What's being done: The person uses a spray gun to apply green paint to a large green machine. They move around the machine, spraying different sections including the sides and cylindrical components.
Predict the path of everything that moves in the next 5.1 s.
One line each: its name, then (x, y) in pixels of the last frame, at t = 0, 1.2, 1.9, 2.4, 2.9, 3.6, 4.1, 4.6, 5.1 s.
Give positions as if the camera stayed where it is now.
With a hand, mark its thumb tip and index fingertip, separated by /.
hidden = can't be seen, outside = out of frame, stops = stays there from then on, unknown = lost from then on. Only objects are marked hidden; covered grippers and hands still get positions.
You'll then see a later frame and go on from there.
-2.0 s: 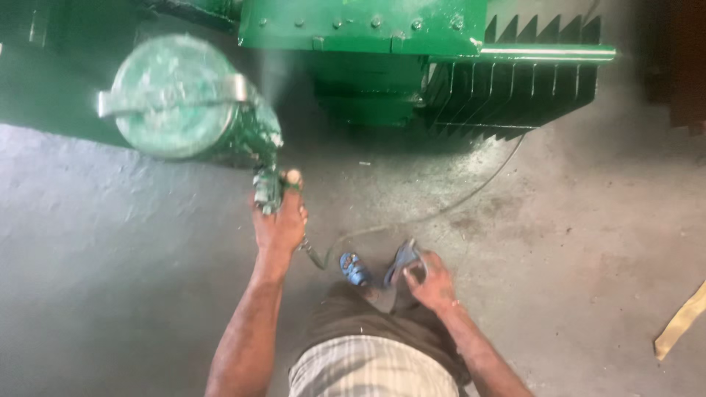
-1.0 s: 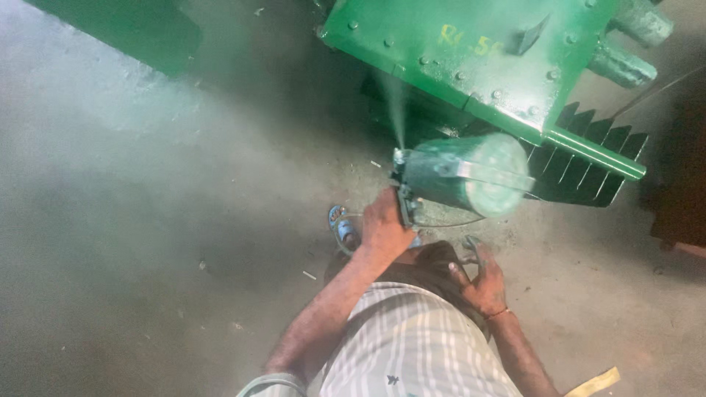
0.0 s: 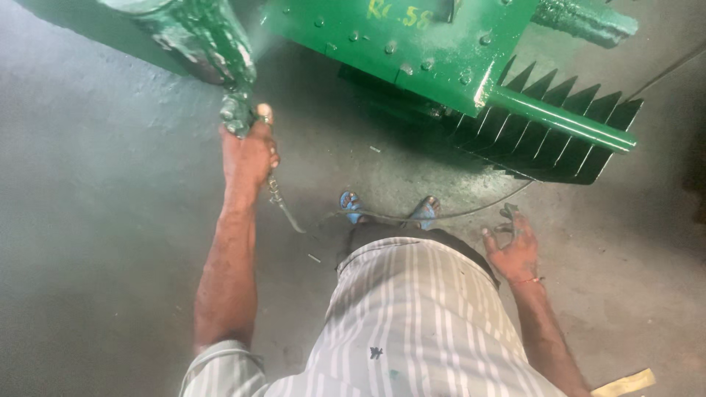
paint-covered spray gun with cup: (210, 50) (355, 132) (289, 164) (599, 159) (596, 54) (540, 42) (599, 35) (547, 32) (638, 4)
long air hose: (370, 215) (443, 207) (427, 214) (366, 249) (521, 242) (486, 260) (529, 258) (503, 265) (504, 257)
left hand: (266, 120)/(264, 117) (376, 208)/(369, 213) (410, 206)/(396, 206) (533, 304)/(484, 162) (470, 239)/(467, 230) (395, 264)/(382, 262) (429, 263)/(405, 257) (401, 283)/(386, 286) (392, 263)/(375, 262)
right hand: (486, 232)/(508, 208) (485, 244)/(504, 220) (447, 254)/(466, 194) (499, 213)/(508, 180) (549, 134)/(566, 105) (546, 101)/(548, 81) (598, 104)/(593, 82) (547, 88)/(543, 63) (628, 57)/(623, 40)

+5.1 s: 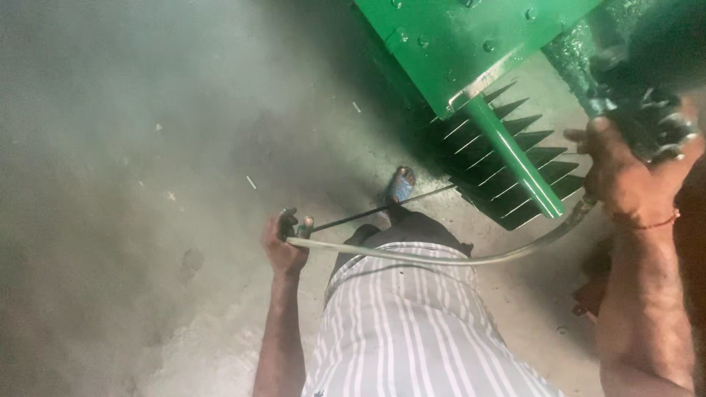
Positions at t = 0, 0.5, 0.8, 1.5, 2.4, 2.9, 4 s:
paint-covered spray gun with cup: (651, 77) (631, 58) (604, 57) (558, 96) (618, 43) (498, 23) outside
long air hose: (414, 259) (395, 248) (370, 239) (315, 218) (336, 175) (275, 167) (236, 102)
left hand: (311, 219)/(295, 212) (298, 192)/(286, 183) (276, 168)/(270, 154) (232, 137)/(223, 126) (240, 98)/(233, 93) (212, 54)/(217, 61) (176, 14)/(187, 28)
right hand: (611, 128)/(617, 108) (576, 107)/(590, 86) (540, 124)/(568, 77) (478, 149)/(529, 104) (566, 66)/(608, 40) (414, 64)/(464, 42) (336, 7)/outside

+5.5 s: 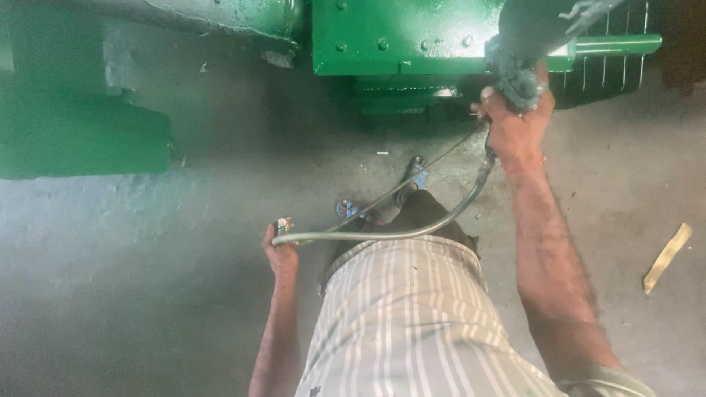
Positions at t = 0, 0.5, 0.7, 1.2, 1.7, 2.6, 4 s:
paint-covered spray gun with cup: (529, 39) (562, 50) (547, 47) (466, 28) (392, 18) outside (391, 56)
long air hose: (381, 236) (398, 248) (398, 248) (407, 236) (390, 234) (403, 189) (387, 237)
left hand: (280, 219)/(274, 215) (301, 217)/(302, 216) (304, 218)/(302, 217) (308, 221)/(300, 221) (301, 246)/(298, 249) (351, 245)/(346, 248) (317, 302)/(313, 292)
right hand: (488, 91)/(524, 45) (507, 128)/(519, 90) (500, 131)/(510, 87) (460, 93)/(460, 57) (402, 78)/(401, 40) (388, 20)/outside (382, 63)/(381, 54)

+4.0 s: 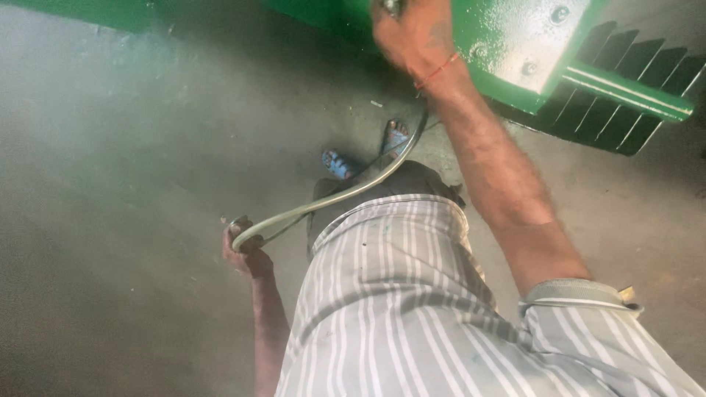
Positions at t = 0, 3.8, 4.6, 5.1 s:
paint-covered spray gun with cup: (389, 6) hidden hidden outside
long air hose: (336, 197) (375, 172) (475, 185) (553, 143)
left hand: (239, 232)/(246, 219) (267, 191)/(269, 188) (406, 261)/(395, 255) (514, 261)/(508, 253)

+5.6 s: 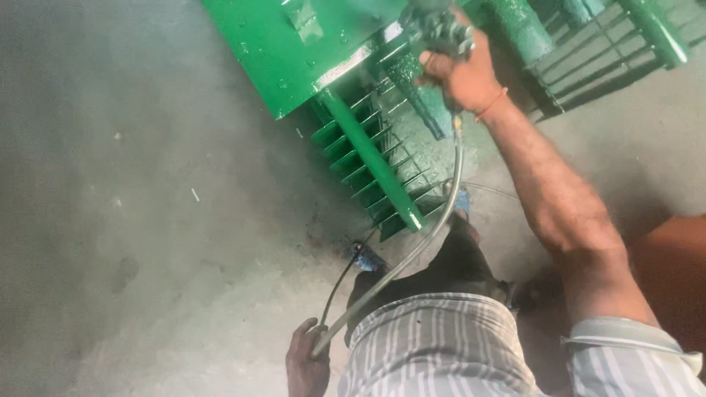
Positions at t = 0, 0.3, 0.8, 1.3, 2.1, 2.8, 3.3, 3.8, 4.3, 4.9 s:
paint-covered spray gun with cup: (439, 24) (387, 1) outside outside outside outside outside outside (342, 67) outside
long air hose: (408, 259) (413, 262) (463, 238) (488, 197) (557, 180) (563, 188) (547, 200) (534, 212) (471, 252) (567, 203)
left hand: (325, 339)/(322, 329) (363, 361)/(355, 353) (433, 340)/(422, 335) (498, 302)/(481, 300) (569, 300)/(541, 288) (528, 299)/(508, 293) (534, 329)/(511, 317) (523, 342)/(499, 330) (490, 361)/(471, 370) (524, 316)/(500, 317)
right hand: (422, 56)/(423, 23) (391, 64)/(386, 18) (434, 34)/outside outside outside outside (460, 28)/outside (476, 37)/outside (351, 92)/(331, 57) outside

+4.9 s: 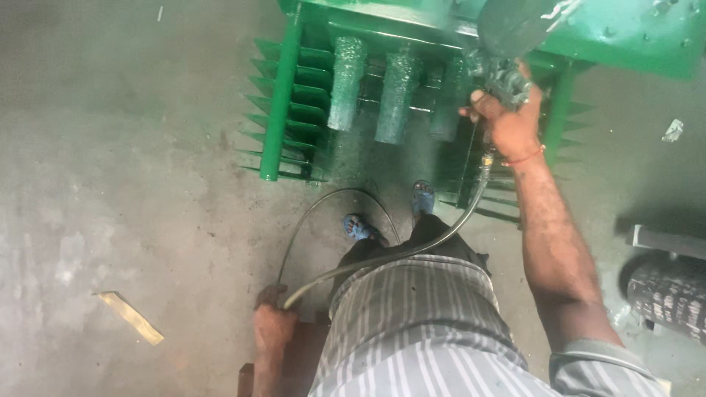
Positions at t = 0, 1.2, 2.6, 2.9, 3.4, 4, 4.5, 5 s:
paint-covered spray gun with cup: (510, 46) (528, 38) (588, 40) (535, 43) (509, 17) (565, 35) (471, 39) (574, 28)
long air hose: (397, 255) (438, 220) (467, 243) (464, 242) (440, 218) (478, 251) (438, 230) (468, 250)
left hand: (296, 299)/(282, 288) (364, 315)/(355, 298) (367, 314)/(352, 291) (366, 317)/(355, 293) (364, 320)/(354, 295) (379, 296)/(369, 283) (371, 323)/(359, 308) (396, 341)/(379, 335)
right hand: (476, 91)/(494, 55) (507, 36)/(523, 22) (562, 71)/(573, 40) (523, 72)/(529, 44) (488, 34)/(503, 6) (547, 76)/(547, 56) (456, 49)/(460, 35) (546, 69)/(567, 32)

